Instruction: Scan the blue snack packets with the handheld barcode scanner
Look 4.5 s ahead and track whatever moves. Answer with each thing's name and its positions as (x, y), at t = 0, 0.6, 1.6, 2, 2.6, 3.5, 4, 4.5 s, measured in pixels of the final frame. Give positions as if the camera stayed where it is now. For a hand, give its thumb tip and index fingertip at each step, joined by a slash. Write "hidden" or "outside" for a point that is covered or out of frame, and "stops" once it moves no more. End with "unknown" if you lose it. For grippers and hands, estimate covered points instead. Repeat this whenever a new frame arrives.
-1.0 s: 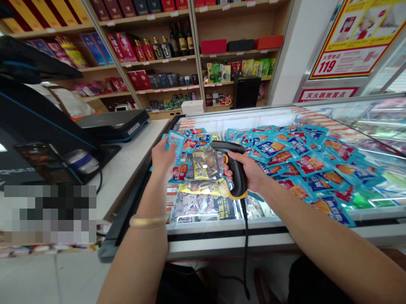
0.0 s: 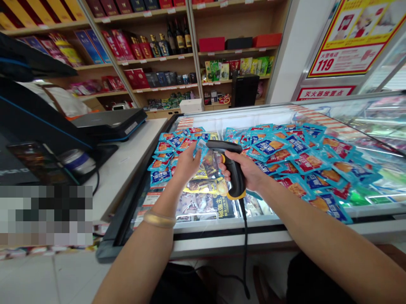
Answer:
black and yellow barcode scanner: (233, 168) (320, 136) (257, 151) (236, 162) (236, 168) (263, 148) (328, 145) (314, 146)
blue snack packet: (201, 149) (265, 129) hidden hidden hidden hidden hidden hidden
blue snack packet: hidden hidden hidden hidden (191, 154) (211, 138) hidden hidden
left hand: (199, 150)/(201, 145) (265, 141)/(273, 129) (197, 156)/(185, 143) (193, 170)/(185, 155) (185, 141)/(194, 143) (219, 140)/(217, 134) (275, 165)/(279, 148) (272, 158)/(276, 137)
right hand: (222, 152)/(222, 161) (322, 115)/(312, 127) (249, 132)/(247, 141) (227, 148)/(225, 155) (225, 152)/(223, 160) (258, 130)/(252, 139) (326, 125)/(318, 134) (313, 126)/(303, 135)

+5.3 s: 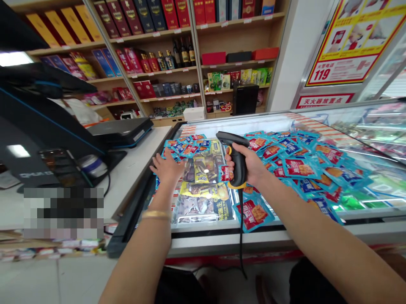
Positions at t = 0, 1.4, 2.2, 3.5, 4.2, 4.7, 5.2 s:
black and yellow barcode scanner: (237, 159) (234, 171) (231, 176) (287, 176) (232, 211) (231, 217) (233, 215)
blue snack packet: hidden hidden hidden (166, 180) (186, 188) (190, 189) (191, 188)
left hand: (183, 161)/(167, 149) (185, 153)/(187, 150) (186, 150)/(187, 145) (207, 171)/(203, 152) (184, 185)/(188, 185) (192, 192)/(194, 185) (192, 190)/(192, 178)
right hand: (231, 144)/(229, 152) (225, 156)/(224, 163) (219, 162)/(220, 170) (279, 160)/(275, 167) (222, 195)/(220, 203) (219, 202)/(218, 208) (222, 199)/(221, 205)

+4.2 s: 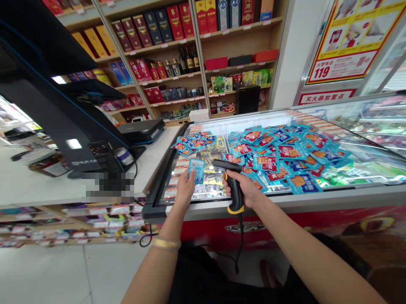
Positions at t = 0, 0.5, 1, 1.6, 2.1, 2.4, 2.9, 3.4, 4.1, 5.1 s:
black and yellow barcode scanner: (233, 184) (233, 187) (234, 185) (281, 162) (274, 157) (241, 147) (230, 151) (232, 150) (233, 152) (230, 153)
blue snack packet: hidden hidden hidden hidden hidden hidden hidden hidden (213, 153) (205, 143)
small bunch of blue snack packets: (193, 143) (193, 143) (193, 143) (193, 143) (193, 143) (193, 143) (194, 141) (192, 156) (186, 164) (186, 164)
left hand: (195, 169)/(198, 170) (202, 174)/(203, 170) (201, 172)/(201, 165) (259, 180)/(254, 158) (247, 168)/(243, 148) (213, 148)/(209, 135) (206, 139)/(203, 133) (205, 156)/(206, 149) (215, 158)/(213, 148) (201, 137)/(204, 141)
right hand: (225, 172)/(224, 178) (223, 176)/(222, 182) (225, 173)/(225, 179) (274, 149)/(272, 155) (267, 144)/(264, 149) (235, 136)/(235, 141) (225, 139)/(224, 145) (227, 140)/(225, 144) (226, 142)/(225, 146) (223, 143)/(222, 149)

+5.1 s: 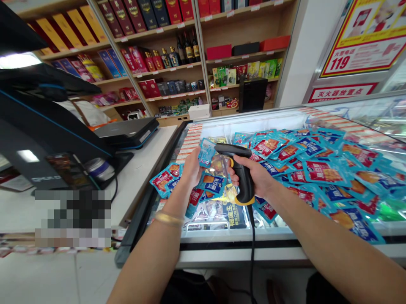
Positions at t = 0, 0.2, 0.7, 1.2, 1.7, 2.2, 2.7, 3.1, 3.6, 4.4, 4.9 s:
black and yellow barcode scanner: (242, 172) (242, 173) (252, 161) (329, 176) (305, 189) (258, 213) (254, 222) (253, 223) (295, 206) (335, 196) (254, 218)
blue snack packet: hidden hidden hidden hidden hidden (201, 165) (206, 170) (207, 173) (228, 161) hidden hidden
left hand: (201, 146)/(205, 150) (204, 146)/(206, 151) (218, 150)/(219, 145) (286, 181)/(291, 171) (221, 190)/(226, 164) (202, 170)/(203, 169) (206, 170)/(207, 175) (207, 171)/(207, 177) (226, 170)/(231, 159) (258, 180)/(256, 156) (200, 201)/(191, 180)
right hand: (231, 157)/(229, 165) (231, 157)/(230, 167) (245, 145)/(243, 153) (323, 156)/(317, 164) (297, 170)/(288, 177) (247, 194)/(244, 200) (241, 199)/(239, 207) (238, 199)/(238, 209) (286, 184)/(280, 191) (334, 175)/(322, 181) (244, 196)/(241, 204)

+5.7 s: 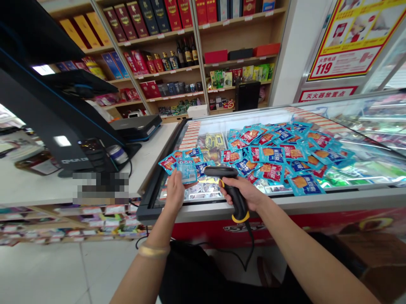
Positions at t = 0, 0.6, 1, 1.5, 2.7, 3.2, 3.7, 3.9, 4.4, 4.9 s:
black and yellow barcode scanner: (233, 192) (233, 190) (285, 162) (298, 160) (242, 187) (243, 186) (260, 177) (288, 162) (305, 159) (261, 164)
blue snack packet: (187, 171) (214, 155) (237, 141) hidden hidden hidden hidden hidden hidden hidden
blue snack packet: hidden hidden (204, 168) (204, 168) (199, 163) (204, 160) (210, 156) (240, 146) hidden hidden
right hand: (221, 179)/(221, 186) (224, 177)/(224, 184) (283, 148)/(277, 153) (298, 146)/(292, 150) (233, 172)/(231, 179) (234, 174)/(232, 180) (254, 162)/(250, 168) (285, 148)/(279, 153) (306, 144)/(299, 150) (256, 149)/(253, 156)

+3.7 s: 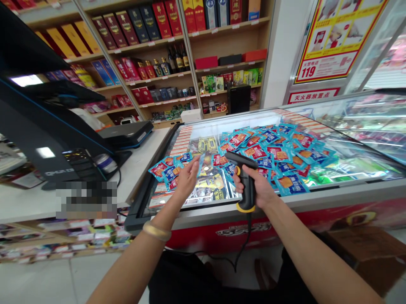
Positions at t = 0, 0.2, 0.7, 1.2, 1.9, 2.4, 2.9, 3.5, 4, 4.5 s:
black and yellow barcode scanner: (247, 180) (273, 165) (290, 160) (248, 168) (224, 182) (221, 185) (221, 188) (277, 161) (284, 162) (230, 184)
blue snack packet: (199, 161) (227, 151) hidden hidden hidden hidden hidden hidden hidden hidden
blue snack packet: hidden hidden hidden hidden hidden (189, 168) (190, 169) (228, 142) hidden hidden
left hand: (199, 162)/(203, 161) (232, 152)/(231, 143) (264, 153)/(263, 143) (201, 160)/(197, 146) (177, 170)/(178, 164) (188, 172)/(188, 171) (189, 173)/(189, 170) (233, 150)/(234, 139) (235, 156)/(231, 142) (184, 181)/(178, 164)
right hand: (241, 166)/(237, 172) (270, 151)/(265, 156) (289, 146)/(284, 152) (243, 153)/(240, 159) (216, 169)/(215, 176) (214, 173)/(211, 179) (211, 176)/(211, 182) (274, 149)/(269, 153) (282, 149)/(276, 153) (224, 170)/(222, 176)

